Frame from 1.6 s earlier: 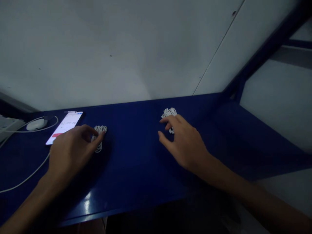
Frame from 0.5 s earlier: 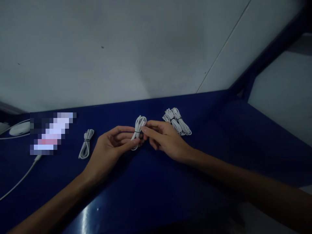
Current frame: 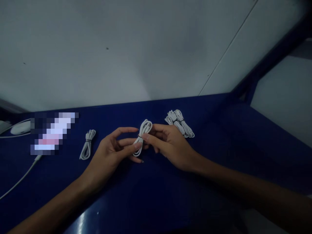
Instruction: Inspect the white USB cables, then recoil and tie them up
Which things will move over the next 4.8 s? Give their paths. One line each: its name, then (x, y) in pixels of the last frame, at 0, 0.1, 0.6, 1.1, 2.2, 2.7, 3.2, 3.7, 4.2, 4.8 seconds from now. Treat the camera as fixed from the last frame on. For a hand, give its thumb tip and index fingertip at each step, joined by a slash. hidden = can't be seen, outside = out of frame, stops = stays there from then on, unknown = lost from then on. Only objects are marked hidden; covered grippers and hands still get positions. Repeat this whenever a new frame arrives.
white USB cable: (142, 137) (139, 136) (135, 142) (129, 137) (136, 140) (144, 156) (135, 139) (137, 145) (135, 137) (138, 137)
left hand: (143, 142)/(140, 130) (141, 141)/(140, 129) (146, 146)/(145, 140) (134, 131)/(140, 125) (142, 144)/(142, 131) (129, 152)/(145, 140) (142, 146)/(140, 136) (132, 147)/(141, 137) (140, 146)/(141, 134) (137, 145)/(142, 136)
right hand: (140, 136)/(140, 140) (141, 135)/(139, 139) (142, 143)/(142, 149) (146, 130)/(143, 130) (145, 142)/(143, 143) (139, 142)/(144, 155) (145, 140)/(144, 143) (140, 146)/(147, 153) (147, 142)/(145, 145) (143, 140)/(145, 144)

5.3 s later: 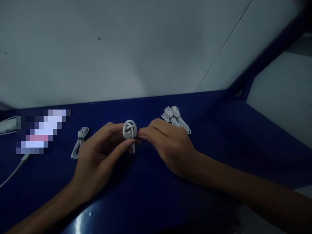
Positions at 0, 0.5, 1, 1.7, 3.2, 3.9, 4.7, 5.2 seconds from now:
white USB cable: (130, 133) (136, 138) (131, 134) (126, 131) (116, 125) (99, 118) (128, 139) (139, 145)
black twist tie: (136, 136) (137, 138) (137, 139) (135, 135) (134, 146) hidden hidden hidden
left hand: (135, 142)/(136, 131) (134, 146)/(140, 138) (132, 142)/(135, 133) (133, 137)/(130, 129) (124, 123)/(121, 122) (106, 113)/(103, 113) (131, 131)/(138, 124) (134, 135)/(143, 127)
right hand: (145, 135)/(140, 140) (145, 140)/(145, 150) (144, 141)/(147, 148) (140, 136)/(139, 137) (141, 146)/(141, 152) (152, 134)/(152, 141) (145, 133)/(145, 137) (140, 139)/(143, 137)

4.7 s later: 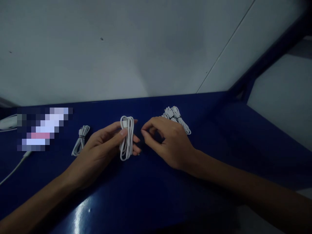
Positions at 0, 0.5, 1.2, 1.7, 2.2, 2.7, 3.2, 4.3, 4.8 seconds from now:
white USB cable: (127, 138) (137, 144) (135, 140) (134, 138) (134, 138) (135, 140) (136, 142) (137, 144) (137, 145)
left hand: (130, 129)/(137, 123) (133, 134)/(142, 126) (133, 142)/(141, 126) (134, 141)/(136, 124) (130, 133)/(133, 124) (133, 141)/(136, 128) (133, 138)/(136, 125) (133, 137)/(136, 127) (135, 141)/(128, 134)
right hand: (144, 132)/(144, 136) (139, 137)/(142, 136) (133, 141)/(138, 141) (134, 138)/(136, 138) (137, 132)/(140, 133) (135, 137)/(140, 133) (135, 138)/(137, 132) (134, 144)/(137, 133) (133, 139)/(135, 141)

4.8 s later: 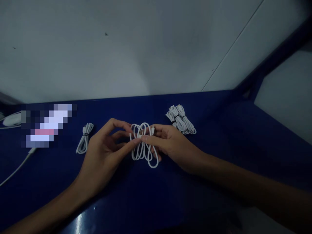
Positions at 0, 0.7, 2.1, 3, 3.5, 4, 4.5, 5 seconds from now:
white USB cable: (144, 144) (144, 139) (143, 131) (140, 134) (139, 134) stops
left hand: (143, 139)/(135, 132) (138, 133)/(136, 132) (129, 124)/(142, 124) (131, 127)/(143, 123) (128, 128)/(141, 122) (128, 126)/(140, 122) stops
right hand: (139, 137)/(141, 139) (141, 129)/(142, 137) (152, 119)/(146, 112) (151, 117)/(144, 113) (147, 125)/(147, 114) (150, 122)/(146, 117) (152, 118)/(153, 122) (149, 120)/(155, 130)

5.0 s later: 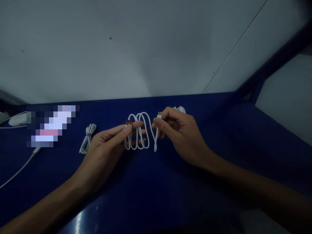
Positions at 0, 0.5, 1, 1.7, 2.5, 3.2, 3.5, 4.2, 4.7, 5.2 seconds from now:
white USB cable: (140, 132) (142, 134) (139, 138) (142, 135) (146, 143) stops
left hand: (131, 127)/(140, 120) (133, 128)/(146, 124) (137, 128)/(151, 132) (136, 130)/(137, 129) (144, 137)/(143, 135) stops
right hand: (151, 120)/(157, 130) (146, 126)/(142, 138) (142, 131)/(138, 144) (145, 128)/(141, 141) (144, 134)/(144, 150) (143, 135)/(144, 152) (143, 134)/(144, 151) (143, 137)/(144, 151) stops

